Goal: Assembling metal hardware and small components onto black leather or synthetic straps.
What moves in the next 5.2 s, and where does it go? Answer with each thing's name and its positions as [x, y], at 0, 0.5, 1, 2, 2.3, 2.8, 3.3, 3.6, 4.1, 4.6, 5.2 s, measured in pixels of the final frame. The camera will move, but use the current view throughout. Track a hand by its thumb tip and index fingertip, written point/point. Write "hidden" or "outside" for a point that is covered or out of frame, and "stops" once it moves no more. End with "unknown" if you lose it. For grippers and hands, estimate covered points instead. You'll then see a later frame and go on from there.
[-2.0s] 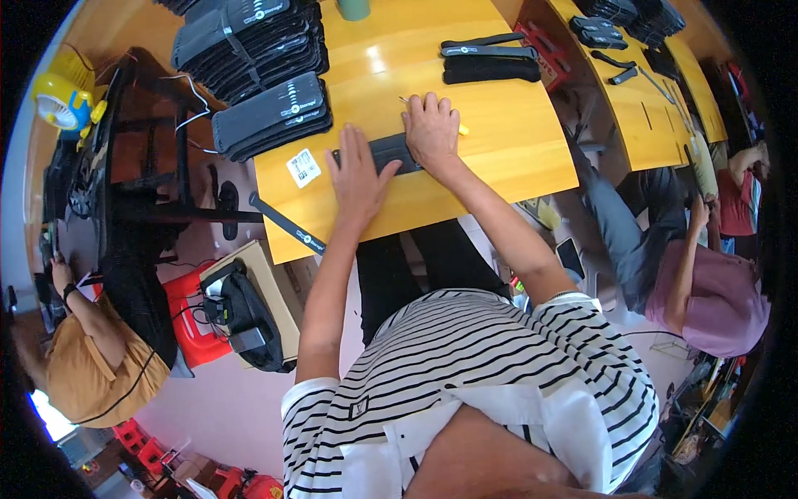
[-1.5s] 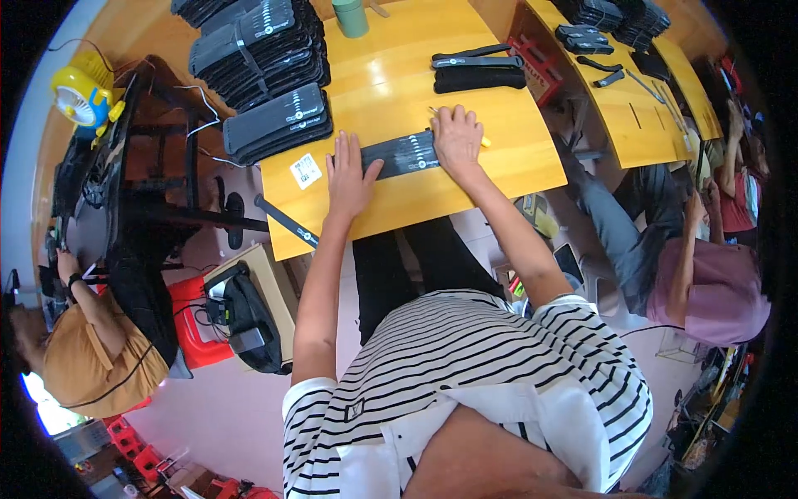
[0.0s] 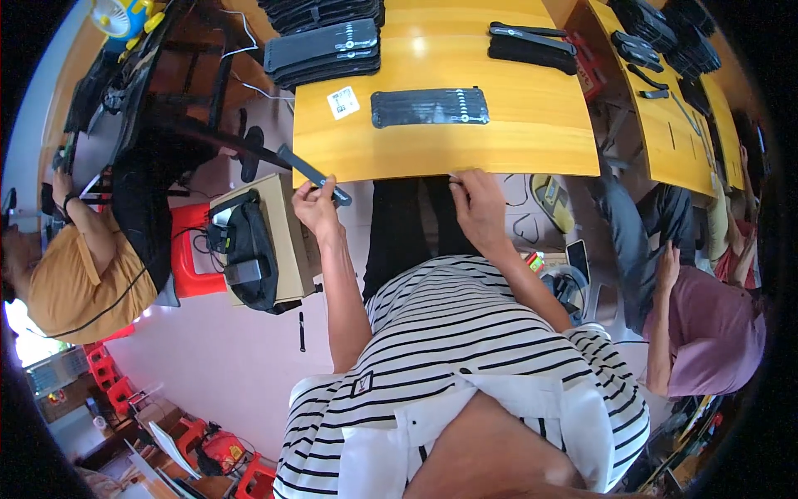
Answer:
yellow-handled awl: hidden [429, 213] [402, 179] hidden hidden [416, 169] [443, 168] [425, 175] [421, 173] [417, 171] [449, 186]
dark strap with white logo: [313, 175] [340, 150] [305, 156] [310, 165] [319, 169] [330, 180] [322, 168] [327, 172] [321, 172] [331, 193] [344, 145]
dark strap with white logo: [313, 175] [340, 150] [305, 156] [310, 165] [319, 169] [330, 180] [322, 168] [327, 172] [321, 172] [331, 193] [344, 145]
left hand: [331, 175]/[313, 180] [373, 169]/[376, 160] [342, 155]/[349, 146] [364, 154]/[363, 146] [378, 153]/[373, 145] [393, 148]/[388, 141] [390, 151]/[386, 143] [394, 151]/[391, 145] [394, 148]/[404, 159] [399, 147]/[410, 165] [391, 154]/[399, 179]
right hand: [456, 187]/[457, 177] [394, 185]/[397, 198] [408, 177]/[386, 157] [418, 184]/[393, 153] [423, 180]/[400, 148] [414, 170]/[407, 142] [432, 170]/[408, 143] [428, 174]/[411, 147] [431, 179]/[414, 152] [425, 175]/[412, 150] [432, 185]/[413, 168]

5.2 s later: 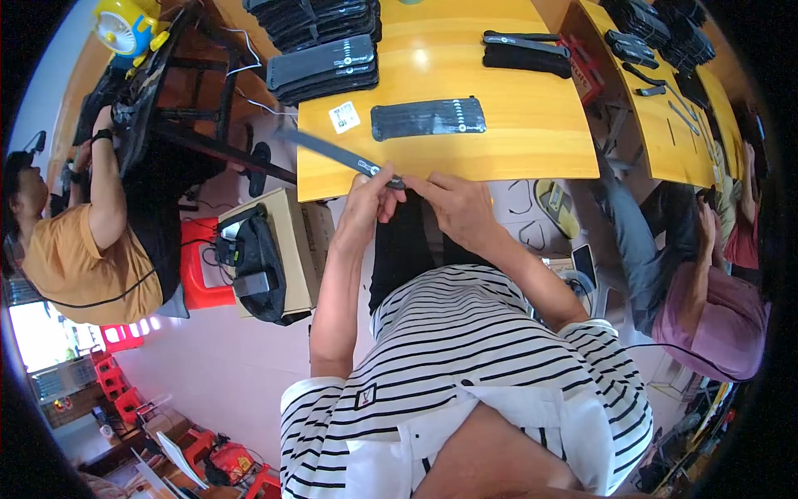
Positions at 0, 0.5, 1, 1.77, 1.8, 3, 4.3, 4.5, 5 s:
yellow-handled awl: [446, 193] [415, 200] [425, 219] hidden hidden [553, 217] [528, 241] [496, 270] [527, 216]
dark strap with white logo: [344, 157] [340, 158] [340, 172] [422, 254] [421, 249] [523, 217] [467, 205] [452, 229] [433, 198]
dark strap with white logo: [344, 157] [339, 159] [338, 174] [406, 261] [406, 256] [231, 231] [323, 167] stops
left hand: [389, 165]/[398, 189] [393, 195]/[387, 206] [380, 206]/[378, 221] [405, 249]/[394, 262] [406, 245]/[395, 261] [216, 253]/[230, 256] [413, 221]/[451, 263] [448, 210]/[470, 229] [414, 186]/[427, 182]
right hand: [430, 194]/[410, 177] [417, 198]/[396, 187] [411, 214]/[389, 208] [422, 252]/[438, 261] [423, 248]/[442, 259] [543, 191]/[558, 201] [516, 243]/[532, 235] [503, 270]/[511, 257] [499, 196]/[499, 203]

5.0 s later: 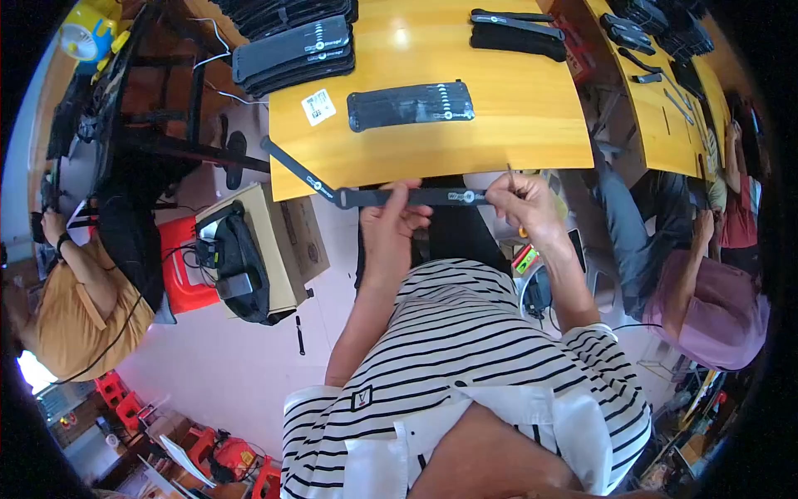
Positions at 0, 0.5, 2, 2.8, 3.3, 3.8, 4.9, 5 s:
yellow-handled awl: [519, 215] [497, 134] [483, 121] [482, 120] [480, 120] [479, 116] hidden hidden
dark strap with white logo: [416, 197] [412, 136] [411, 126] stops
dark strap with white logo: [299, 171] [299, 171] [299, 171] [299, 171] [299, 171] [299, 171] [329, 178] [362, 188]
left hand: [395, 185]/[410, 180] [354, 137]/[359, 134] [354, 125]/[351, 127] [354, 124]/[351, 128] [355, 123]/[351, 128] [352, 121]/[345, 126] [300, 161]/[295, 152] [334, 174]/[329, 164]
right hand: [488, 194]/[488, 200] [474, 129]/[476, 136] [468, 116]/[475, 125] [467, 115]/[475, 124] [467, 117]/[475, 123] [467, 114]/[475, 115] [415, 190]/[419, 163] [386, 209]/[385, 177]

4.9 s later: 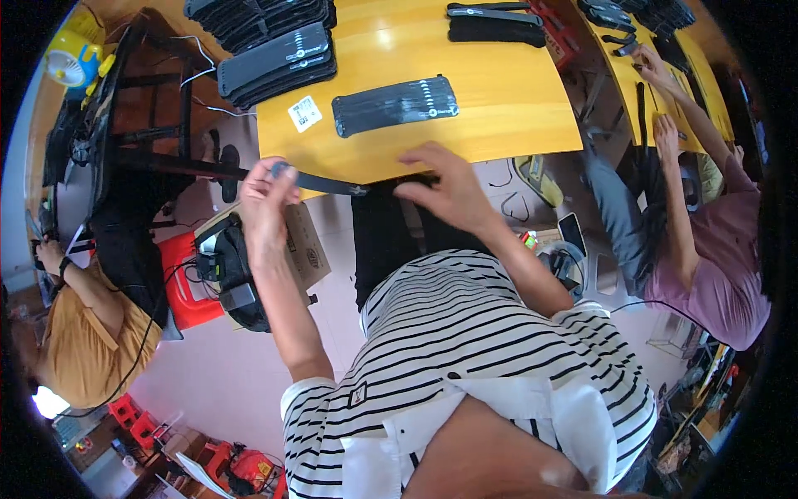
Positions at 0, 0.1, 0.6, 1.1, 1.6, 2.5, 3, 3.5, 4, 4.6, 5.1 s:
yellow-handled awl: hidden hidden [478, 173] [471, 112] [467, 109] [467, 107] [465, 108] [465, 102] [494, 77] [485, 63] [486, 64]
dark strap with white logo: [320, 183] [353, 190] [386, 181] [395, 125] [396, 121] [397, 124] [395, 123] [394, 120] [394, 123] hidden hidden
left hand: [290, 169]/[284, 161] [324, 179]/[318, 170] [332, 178]/[330, 173] [339, 133]/[338, 135] [342, 127]/[339, 130] [342, 131]/[336, 134] [343, 130]/[335, 133] [339, 131]/[329, 137] [320, 108]/[318, 122] [338, 98]/[324, 116] [342, 92]/[340, 106]
right hand: [404, 187]/[407, 161] [377, 209]/[373, 177] [450, 180]/[447, 180] [452, 116]/[455, 120] [450, 111]/[457, 114] [455, 112]/[457, 113] [454, 110]/[459, 112] [452, 112]/[460, 109] [503, 92]/[500, 77] [492, 75]/[491, 69] [494, 73]/[494, 67]

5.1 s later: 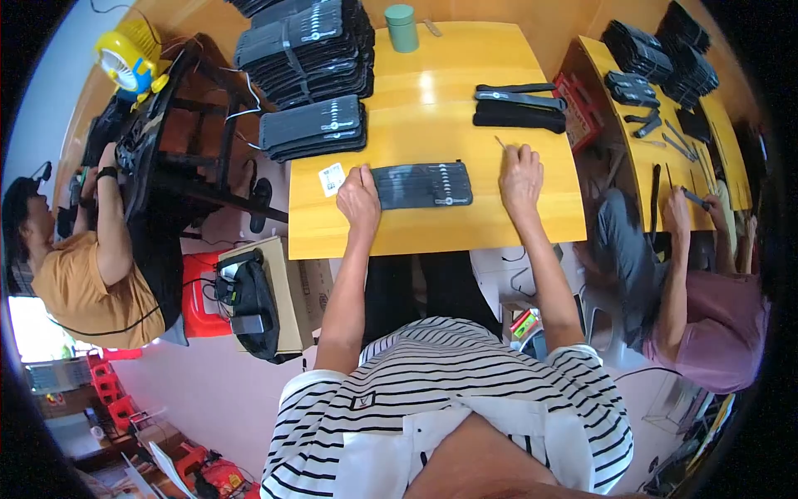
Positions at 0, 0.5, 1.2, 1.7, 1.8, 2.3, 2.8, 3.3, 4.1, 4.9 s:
sheet of overlapping black straps: [419, 186] [384, 184] [369, 223] [367, 223] [374, 214] [341, 234] [345, 212] [307, 114] stops
yellow-handled awl: [506, 148] [507, 148] [522, 166] stops
left hand: [370, 162]/[367, 175] [294, 189]/[302, 209] [299, 217]/[318, 217] [300, 212]/[315, 209] [289, 219]/[314, 217] [343, 236]/[344, 220] [284, 209]/[286, 203] [260, 123]/[261, 126] [270, 124]/[262, 124] [256, 150]/[252, 151]
right hand: [512, 158]/[514, 151] [513, 157]/[514, 152] [435, 164]/[418, 184] [437, 168]/[424, 188] [447, 169]/[440, 186] [419, 248]/[423, 217] [406, 195]/[403, 189] [351, 96]/[357, 87] [354, 99]/[360, 86] [414, 120]/[415, 116]

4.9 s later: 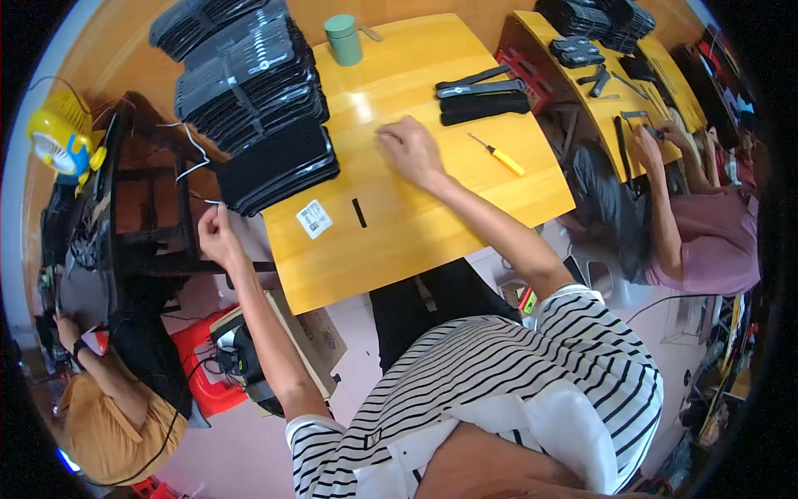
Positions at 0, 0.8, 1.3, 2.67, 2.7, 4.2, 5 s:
yellow-handled awl: [501, 156] [512, 95] [484, 101] [472, 101] [473, 101] [416, 307] [402, 311]
small bunch of dark straps with logos: [480, 86] [480, 86] [462, 100] [421, 1] outside [342, 310] [301, 325]
left hand: [220, 209]/[215, 210] [402, 151]/[395, 142] [468, 91]/[457, 86] [435, 17]/[425, 17] [439, 3]/[429, 2] [368, 305]/[381, 293] [345, 307]/[334, 291]
right hand: [385, 136]/[384, 132] [501, 97]/[507, 86] [480, 106]/[485, 93] [460, 100]/[476, 99] [461, 101]/[476, 99] [422, 310]/[408, 296] [405, 313]/[375, 295]

